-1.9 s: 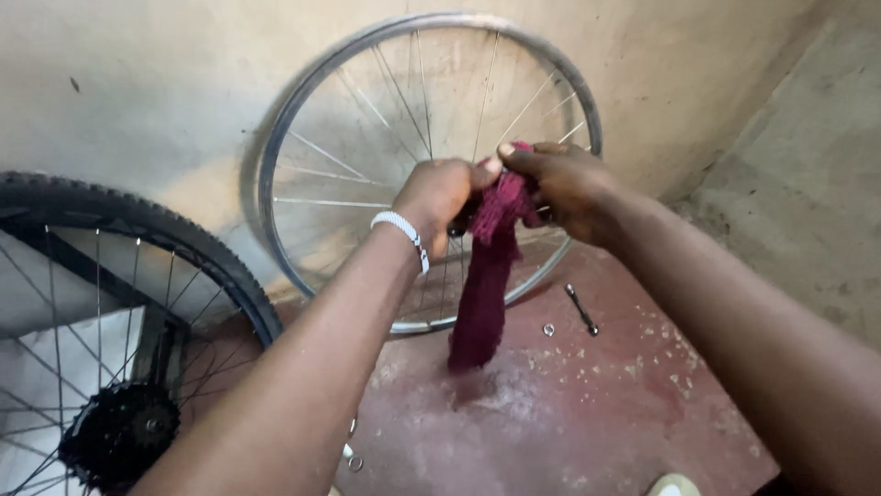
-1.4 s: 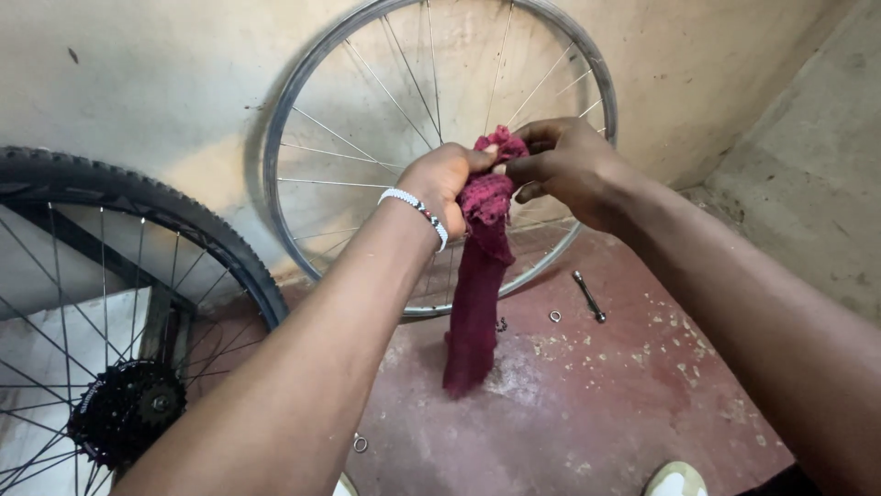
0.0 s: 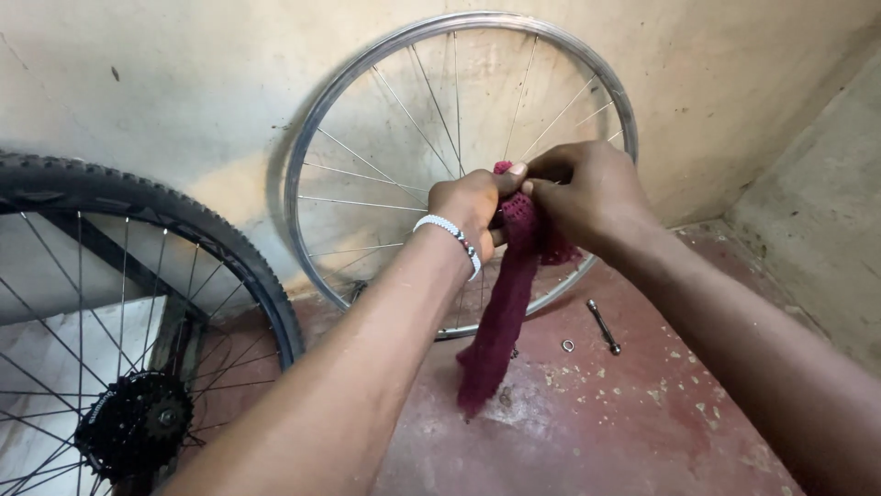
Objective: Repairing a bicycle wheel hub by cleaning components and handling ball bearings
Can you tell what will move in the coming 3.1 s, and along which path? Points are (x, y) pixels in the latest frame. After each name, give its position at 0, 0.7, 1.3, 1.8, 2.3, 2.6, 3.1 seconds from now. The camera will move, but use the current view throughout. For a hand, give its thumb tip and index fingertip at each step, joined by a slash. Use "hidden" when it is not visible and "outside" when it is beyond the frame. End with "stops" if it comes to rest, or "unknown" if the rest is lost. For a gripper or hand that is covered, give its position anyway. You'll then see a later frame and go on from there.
left hand: (533, 170)/(508, 185) (531, 171)/(527, 182) (535, 169)/(526, 181) (522, 182)/(522, 179) (513, 163)/(516, 168) (514, 151)/(511, 158) (499, 141)/(495, 153)
right hand: (526, 186)/(522, 173) (520, 194)/(523, 180) (524, 178)/(521, 177) (553, 162)/(549, 171) (517, 173)/(504, 158) (514, 174)/(506, 164) (526, 141)/(527, 137)

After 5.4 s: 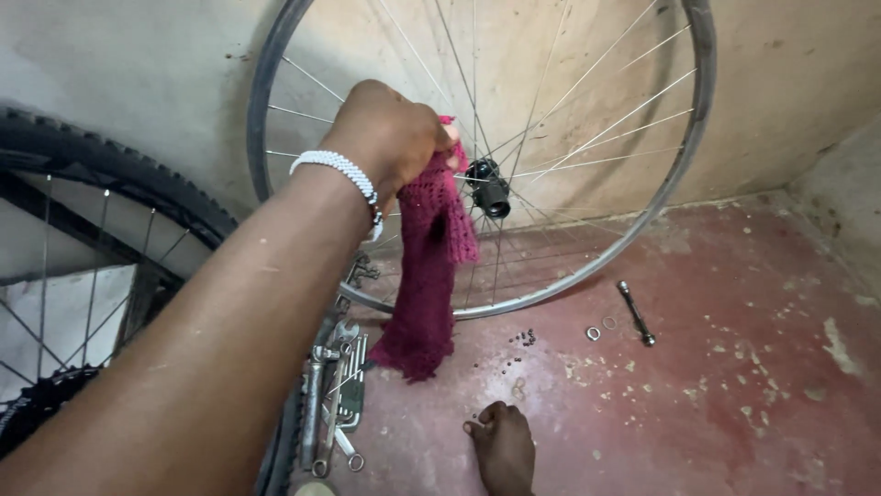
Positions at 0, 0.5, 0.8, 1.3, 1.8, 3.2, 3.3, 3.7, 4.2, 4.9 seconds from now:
magenta knitted cloth: (427, 262) (431, 264) (433, 271) (430, 281) (452, 282) (455, 346) (427, 345) (378, 378) (396, 400) (407, 395)
left hand: (436, 153)/(424, 155) (438, 162)/(438, 143) (429, 164)/(430, 174) (466, 202)/(441, 198) (454, 165)/(460, 154) (476, 303)/(468, 287) (466, 283)/(457, 273) (389, 303)/(348, 298) (472, 352)/(482, 345) (501, 391)/(495, 334)
right hand: (468, 422)/(483, 421) (528, 364)/(523, 367) (466, 393)/(468, 362) (480, 370)/(480, 359) (464, 315)/(467, 287) (542, 321)/(541, 288) (494, 346)/(497, 314) (422, 370)/(413, 362) (512, 381)/(514, 401) (511, 367)/(523, 345)

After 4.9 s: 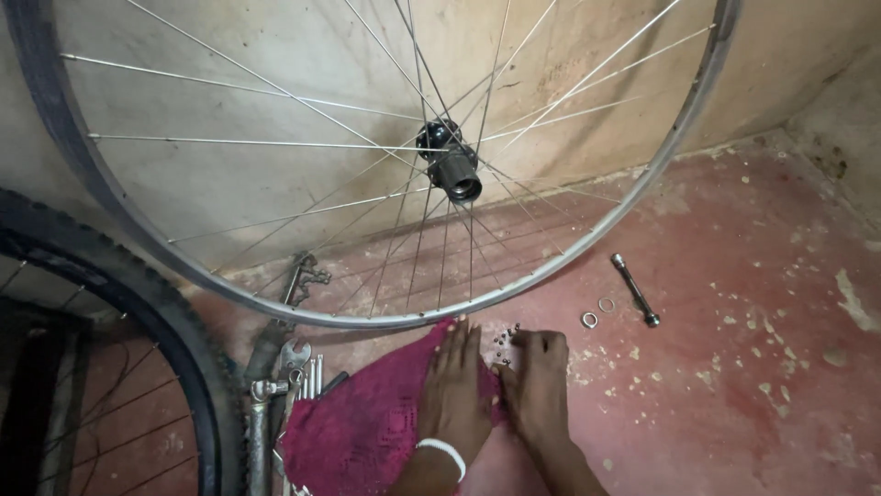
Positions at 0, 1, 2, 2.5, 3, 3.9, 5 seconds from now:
left hand: (490, 394)/(476, 328) (482, 385)/(482, 347) (470, 352)/(479, 347) (494, 352)/(487, 341) (475, 350)/(485, 346) (478, 352)/(487, 349) (472, 345)/(494, 324)
right hand: (500, 364)/(512, 337) (493, 363)/(486, 353) (510, 357)/(505, 353) (511, 354)/(502, 342) (507, 361)/(491, 348) (512, 364)/(504, 352) (508, 361)/(520, 339)

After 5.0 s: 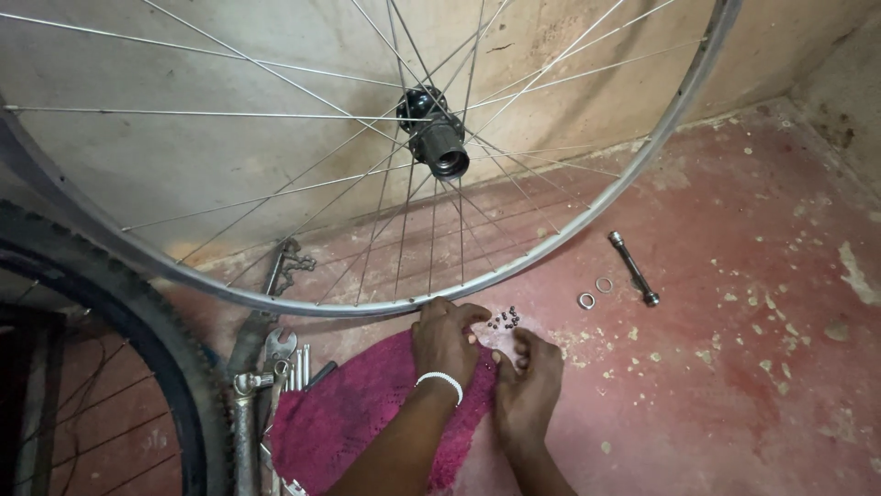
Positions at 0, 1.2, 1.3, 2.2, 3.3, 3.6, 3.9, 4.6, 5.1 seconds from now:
left hand: (465, 341)/(487, 319) (485, 341)/(488, 334) (483, 339)/(488, 339) (472, 338)/(485, 329) (492, 346)/(488, 338) (499, 348)/(493, 342) (500, 349)/(493, 341) (472, 338)/(479, 336) (476, 357)/(486, 335)
right hand: (503, 357)/(515, 333) (508, 345)/(495, 329) (507, 344)/(493, 332) (512, 347)/(501, 330) (515, 344)/(510, 333) (510, 348)/(506, 339) (511, 351)/(500, 341) (514, 360)/(500, 352) (503, 351)/(493, 330)

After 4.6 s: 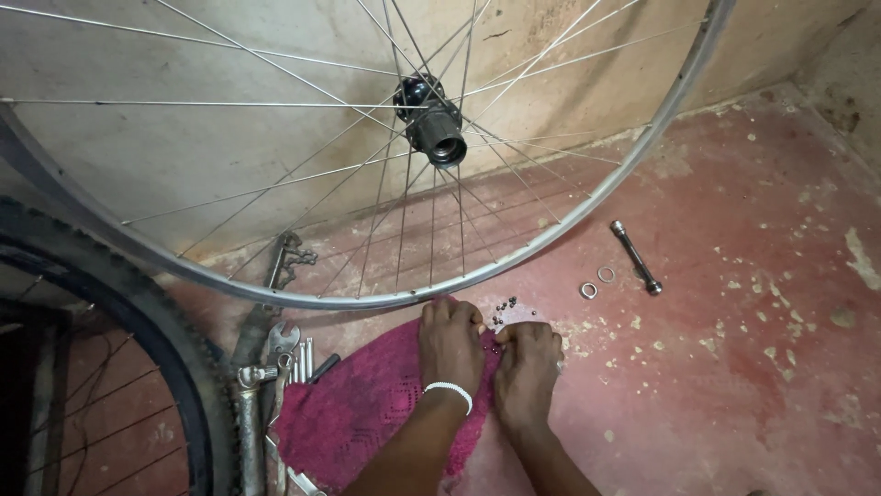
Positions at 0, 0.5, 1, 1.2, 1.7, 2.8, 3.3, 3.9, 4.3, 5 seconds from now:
left hand: (471, 327)/(478, 324) (475, 345)/(485, 323) (483, 339)/(487, 329) (478, 339)/(485, 334) (465, 332)/(483, 313) (479, 317)/(495, 308) (489, 321)/(494, 317) (482, 321)/(494, 310) (477, 320)/(488, 320) (483, 320)/(485, 323)
right hand: (513, 348)/(499, 340) (502, 338)/(492, 318) (497, 336)/(493, 330) (501, 341)/(495, 334) (510, 345)/(500, 332) (522, 322)/(502, 308) (521, 321)/(516, 311) (521, 325)/(502, 314) (519, 325)/(511, 310) (518, 322)/(508, 323)

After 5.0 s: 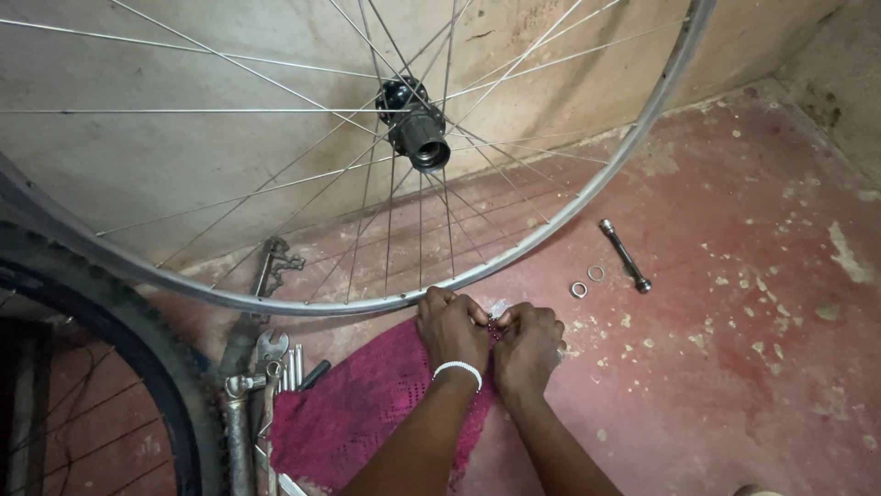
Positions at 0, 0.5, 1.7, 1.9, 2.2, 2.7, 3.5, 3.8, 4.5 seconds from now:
right hand: (510, 325)/(501, 326) (514, 327)/(540, 304) (503, 336)/(494, 313) (500, 335)/(486, 319) (491, 334)/(493, 321) (495, 332)/(494, 316) (503, 331)/(503, 323) (504, 336)/(500, 327) (499, 339)/(497, 338)

